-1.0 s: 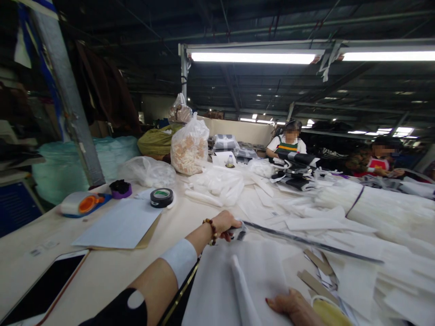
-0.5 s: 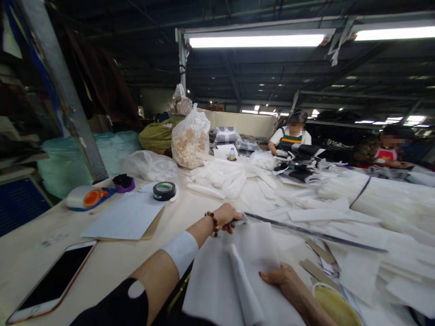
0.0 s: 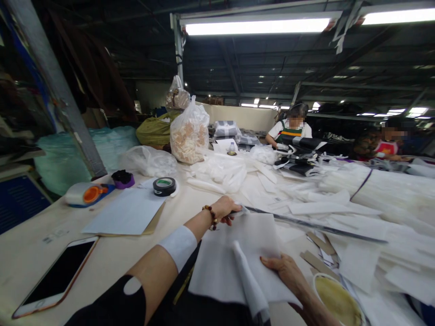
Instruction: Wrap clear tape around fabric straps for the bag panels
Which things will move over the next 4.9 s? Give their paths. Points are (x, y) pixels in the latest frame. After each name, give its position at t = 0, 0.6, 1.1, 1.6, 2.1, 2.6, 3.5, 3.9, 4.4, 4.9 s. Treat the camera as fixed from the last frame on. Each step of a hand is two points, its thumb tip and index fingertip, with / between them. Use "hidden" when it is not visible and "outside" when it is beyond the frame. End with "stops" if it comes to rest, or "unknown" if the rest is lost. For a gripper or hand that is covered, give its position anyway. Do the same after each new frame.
bag panel covered in white foam sheet: (238, 261) (227, 276) (223, 268) (219, 273) (217, 295) (219, 297) (204, 273) (200, 268) (207, 280) (212, 280)
rolled grey fabric strap: (239, 212) (238, 213) (237, 212) (238, 215) (238, 226) (240, 231) (238, 252) (238, 267) (233, 285) hidden
left hand: (242, 209)/(240, 214) (241, 209)/(238, 214) (240, 210)/(237, 214) (242, 215)/(239, 218) (241, 220)/(238, 226) (241, 229)/(238, 235) (241, 254)/(236, 266) (241, 274)/(231, 291) (240, 314)/outside unknown
right hand: (260, 260)/(260, 259) (259, 285)/(249, 269) (244, 271)/(240, 260) (232, 272)/(227, 261) (233, 300)/(226, 293) (236, 322)/(228, 319) (244, 315)/(245, 289) (247, 308)/(238, 290) (257, 296)/(255, 277) (266, 292)/(265, 279)

